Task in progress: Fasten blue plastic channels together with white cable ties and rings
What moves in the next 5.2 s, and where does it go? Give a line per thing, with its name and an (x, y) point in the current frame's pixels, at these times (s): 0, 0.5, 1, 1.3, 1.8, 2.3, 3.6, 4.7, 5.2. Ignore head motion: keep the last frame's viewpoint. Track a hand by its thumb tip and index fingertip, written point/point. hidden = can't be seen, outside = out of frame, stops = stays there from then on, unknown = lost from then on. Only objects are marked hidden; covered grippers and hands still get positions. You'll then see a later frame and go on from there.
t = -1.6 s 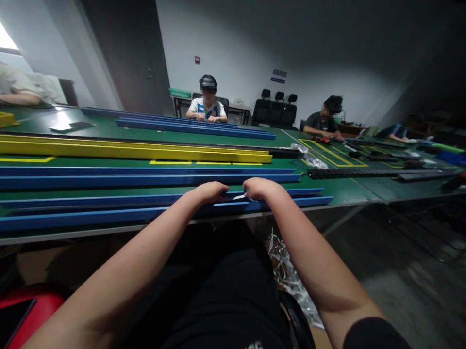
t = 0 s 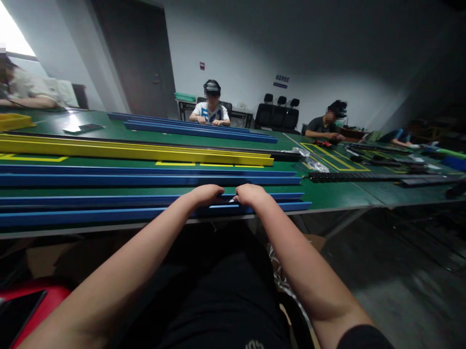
long blue plastic channel: (159, 208) (147, 209) (151, 209) (154, 208) (146, 210) (140, 209) (126, 210) stops
left hand: (225, 202)/(220, 200) (210, 202)/(209, 200) (224, 203)/(222, 199) (236, 203)/(236, 199) (219, 204)/(216, 202) (213, 204)/(213, 197) (213, 203)/(210, 201) (231, 203)/(229, 199) (224, 203)/(221, 201)
right hand: (235, 200)/(239, 197) (245, 198)/(243, 198) (242, 200)/(242, 197) (242, 199)/(241, 197) (248, 203)/(247, 199) (251, 198)/(248, 197) (241, 201)/(242, 194) (255, 203)/(258, 198) (249, 202)/(253, 200)

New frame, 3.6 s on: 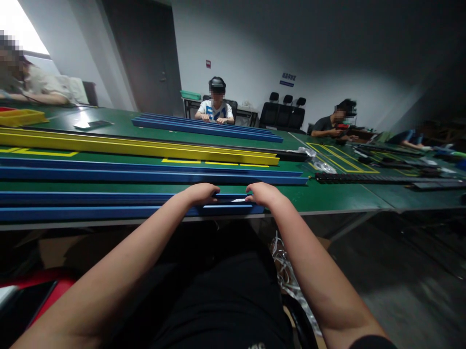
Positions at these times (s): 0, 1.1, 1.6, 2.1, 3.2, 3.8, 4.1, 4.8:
long blue plastic channel: (133, 206) (134, 205) (135, 206) (131, 205) (119, 205) (107, 205) (114, 205) (112, 206)
left hand: (217, 201)/(215, 199) (236, 202)/(234, 198) (229, 201)/(225, 199) (226, 201)/(224, 198) (225, 201)/(224, 198) (236, 202)/(233, 197) (251, 201)/(248, 198) (226, 201)/(220, 194)
right hand: (246, 200)/(247, 193) (260, 202)/(263, 197) (254, 201)/(258, 199) (253, 201)/(254, 194) (255, 199)/(256, 195) (257, 194)/(259, 191) stops

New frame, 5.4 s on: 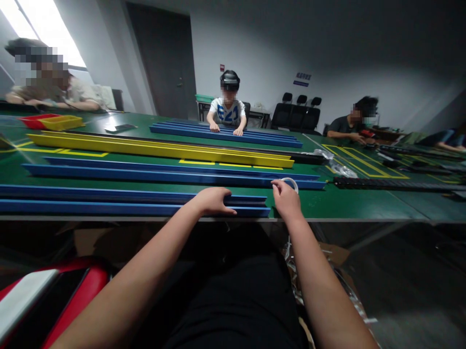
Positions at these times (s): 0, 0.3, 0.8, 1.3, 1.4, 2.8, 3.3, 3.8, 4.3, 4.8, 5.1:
long blue plastic channel: (135, 203) (135, 201) (145, 200) (169, 200) (174, 200) (263, 202) (281, 202) (299, 204) (307, 205) stops
white tape ring: (289, 187) (265, 187) (274, 189) (292, 189) (297, 189) (289, 190) (300, 191) (287, 191) (274, 191) (261, 190) (263, 182)
left hand: (235, 214)/(231, 195) (250, 212)/(242, 197) (252, 210)/(246, 193) (253, 211)/(245, 196) (259, 211)/(249, 197) (261, 204)/(247, 195) (248, 204)/(236, 193) (256, 209)/(246, 194) (247, 209)/(236, 194) stops
right hand: (274, 187)/(270, 183) (253, 188)/(251, 188) (261, 187)/(261, 192) (299, 190)/(297, 193) (285, 190)/(284, 193) (279, 189)/(278, 192) (287, 187)/(286, 190) (268, 185)/(268, 192) (270, 187)/(269, 184) (266, 192)/(262, 178) (268, 183)/(267, 178)

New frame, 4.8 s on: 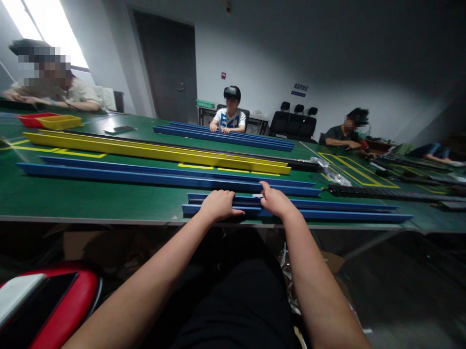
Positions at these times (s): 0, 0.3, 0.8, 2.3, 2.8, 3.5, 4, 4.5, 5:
long blue plastic channel: (304, 210) (303, 211) (302, 210) (303, 210) (303, 211) (299, 212) (302, 212) (314, 216) (335, 198)
left hand: (244, 214)/(233, 200) (244, 213)/(233, 200) (244, 213)/(233, 200) (245, 213)/(233, 200) (243, 216)/(234, 201) (241, 218)/(235, 200) (242, 220)/(241, 200) (251, 224)/(250, 206) (262, 236)/(258, 212)
right hand: (263, 198)/(260, 184) (266, 188)/(264, 184) (267, 187)/(270, 189) (266, 188)/(268, 192) (292, 193)/(288, 196) (289, 210)/(292, 211) (296, 207)/(294, 208) (309, 206)/(304, 209) (342, 188)/(351, 194)

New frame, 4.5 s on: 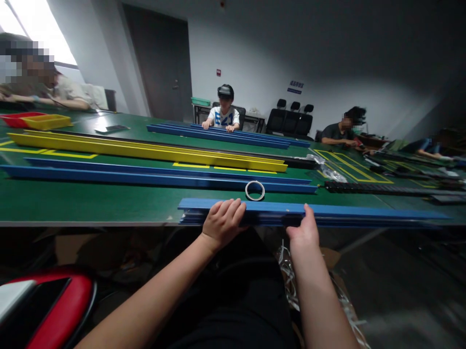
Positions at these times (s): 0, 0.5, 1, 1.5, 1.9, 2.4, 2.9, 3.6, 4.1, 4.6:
long blue plastic channel: (309, 213) (330, 196) (348, 176) (298, 173) (252, 189) (240, 204) (222, 207) stops
left hand: (247, 223)/(246, 205) (258, 235)/(254, 211) (276, 260)/(272, 225) (253, 211)/(264, 203) (238, 192)/(246, 168) (236, 213)/(234, 192) (239, 219)/(234, 199) stops
right hand: (305, 203)/(300, 206) (337, 185)/(346, 191) (334, 168)/(373, 164) (290, 187)/(313, 162) (273, 213)/(275, 185) (270, 219)/(267, 197) (266, 219)/(264, 197) (261, 190)/(264, 188) (264, 191)/(266, 191) (262, 190)/(265, 193)

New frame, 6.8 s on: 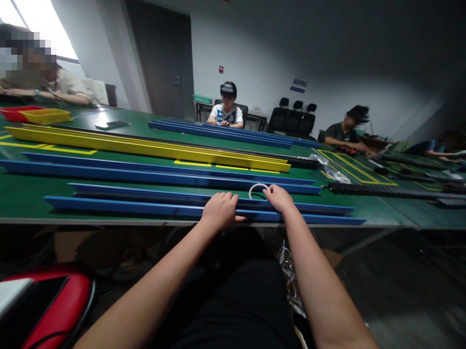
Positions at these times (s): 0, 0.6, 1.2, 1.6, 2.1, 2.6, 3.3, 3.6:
long blue plastic channel: (222, 207) (222, 207) (224, 207) (233, 208) (246, 206) (250, 207) (276, 208) (279, 209)
white tape ring: (258, 192) (259, 192) (259, 192) (263, 191) (266, 187) (267, 187) (282, 188) (281, 189)
left hand: (245, 218)/(237, 202) (246, 216)/(236, 203) (242, 218)/(235, 201) (254, 218)/(243, 203) (257, 214)/(250, 197) (230, 211)/(218, 198) (263, 213)/(252, 199) (234, 211)/(223, 195)
right hand: (264, 190)/(269, 196) (264, 190)/(269, 196) (264, 190)/(269, 195) (264, 188)/(267, 192) (268, 187)/(271, 192) (269, 188)/(271, 192) (286, 188)/(287, 193) (285, 188)/(287, 194)

